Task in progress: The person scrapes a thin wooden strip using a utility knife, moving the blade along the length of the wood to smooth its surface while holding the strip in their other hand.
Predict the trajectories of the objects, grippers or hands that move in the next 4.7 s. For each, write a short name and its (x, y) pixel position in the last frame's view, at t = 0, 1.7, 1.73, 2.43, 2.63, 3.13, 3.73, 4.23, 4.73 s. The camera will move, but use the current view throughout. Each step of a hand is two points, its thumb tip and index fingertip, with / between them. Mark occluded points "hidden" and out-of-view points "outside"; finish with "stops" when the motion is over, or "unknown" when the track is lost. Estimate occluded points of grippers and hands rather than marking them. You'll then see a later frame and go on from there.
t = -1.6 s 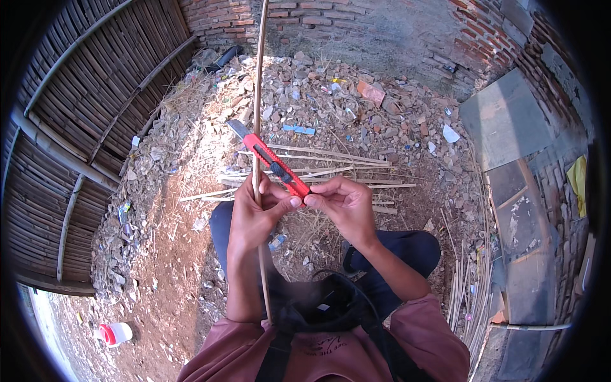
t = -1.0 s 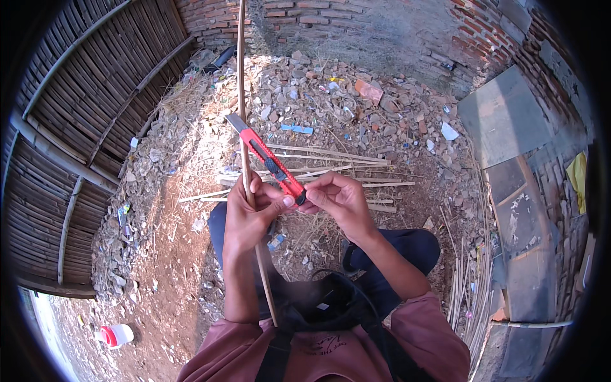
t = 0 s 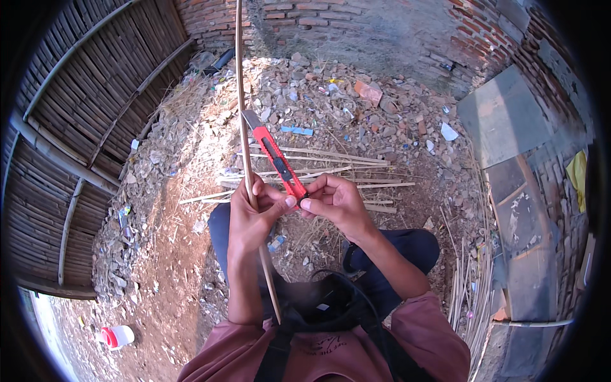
red utility knife: (277, 160) (327, 206) (327, 206) (327, 209) (326, 209) (351, 181) (406, 101) (403, 141) (362, 164)
long thin wooden strip: (243, 134) (323, 147) (323, 147) (325, 148) (325, 148) (330, 153) (337, 167) (314, 169) (311, 159)
left hand: (291, 198)/(262, 192) (321, 220)/(313, 219) (322, 219)/(311, 222) (320, 222)/(300, 221) (317, 222)/(305, 217) (313, 234)/(296, 240) (301, 269)/(282, 272) (281, 257)/(266, 266) (287, 241)/(278, 246)
right hand: (304, 202)/(304, 192) (323, 216)/(320, 183) (323, 216)/(320, 183) (324, 217)/(321, 186) (324, 216)/(320, 187) (342, 189)/(344, 163) (400, 98)/(401, 93) (396, 138)/(408, 142) (356, 166)/(362, 163)

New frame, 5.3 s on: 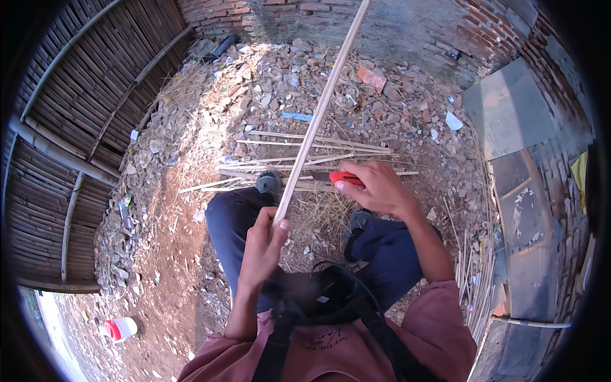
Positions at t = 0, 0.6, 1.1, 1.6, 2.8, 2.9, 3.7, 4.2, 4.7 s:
red utility knife: (344, 178) (307, 216) (306, 214) (308, 209) (315, 199) (316, 199) (324, 189) (366, 143) (415, 122)
long thin wooden strip: (308, 140) (305, 137) (307, 137) (306, 136) (309, 139) (309, 139) (316, 139) (328, 147) (351, 158)
left hand: (288, 221)/(284, 224) (311, 229)/(286, 207) (310, 223)/(296, 217) (312, 217)/(295, 219) (310, 210)/(295, 213) (310, 211)/(293, 216) (306, 220)/(283, 230) (303, 241)/(282, 245) (297, 258)/(279, 267)
right hand: (339, 187)/(345, 179) (302, 225)/(303, 207) (302, 223)/(300, 204) (305, 218)/(303, 199) (311, 210)/(310, 189) (312, 209)/(310, 189) (315, 198)/(319, 183) (355, 146)/(358, 134) (419, 105)/(400, 101)

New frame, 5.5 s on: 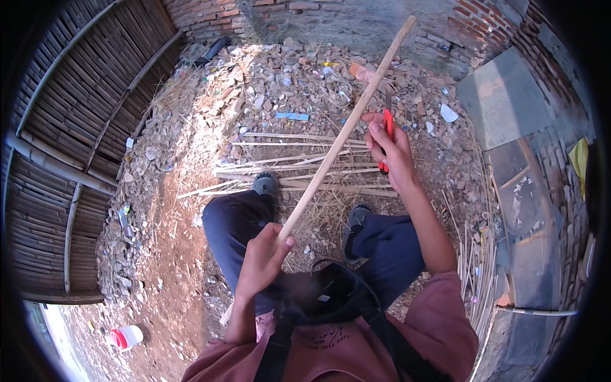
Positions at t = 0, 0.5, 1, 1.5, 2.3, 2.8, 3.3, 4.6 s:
red utility knife: (388, 130) (317, 194) (302, 211) (299, 216) (299, 214) (300, 212) (302, 210) (306, 197)
long thin wooden strip: (334, 151) (311, 142) (309, 140) (303, 139) stops
left hand: (292, 239)/(286, 238) (290, 221)/(290, 223) (299, 224)/(292, 216) (300, 226)/(286, 209) (300, 221)/(280, 206) (299, 220)/(282, 209) (298, 218)/(282, 212) (299, 209)/(283, 220)
right hand: (371, 125)/(363, 121) (310, 204)/(313, 188) (298, 220)/(301, 204) (297, 224)/(298, 207) (298, 222)/(299, 208) (301, 220)/(300, 203) (301, 217)/(304, 203) (304, 202)/(307, 188)

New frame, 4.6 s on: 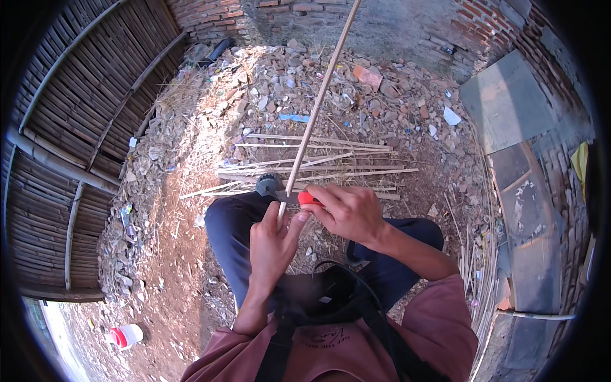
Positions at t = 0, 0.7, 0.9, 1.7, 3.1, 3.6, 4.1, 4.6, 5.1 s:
red utility knife: (309, 200) (364, 142) (327, 180) (305, 221) (345, 175) (309, 217) (310, 215) (313, 206) (312, 211)
long thin wooden strip: (305, 141) (316, 146) (311, 142) (307, 141) (336, 147) (317, 142) (315, 142) stops
left hand: (302, 212)/(286, 222) (300, 231)/(286, 238) (303, 225)/(288, 226) (306, 230)/(288, 213) (314, 229)/(310, 228) (313, 230)/(300, 211) (312, 223)/(303, 216) (311, 217)/(300, 214) (313, 220)/(307, 218)
right hand: (307, 204)/(310, 191) (356, 144)/(358, 135) (323, 184)/(325, 169) (300, 232)/(301, 212) (329, 179)/(323, 171) (303, 228)/(303, 208) (301, 229)/(304, 205) (306, 217)/(305, 193) (306, 220)/(302, 197)

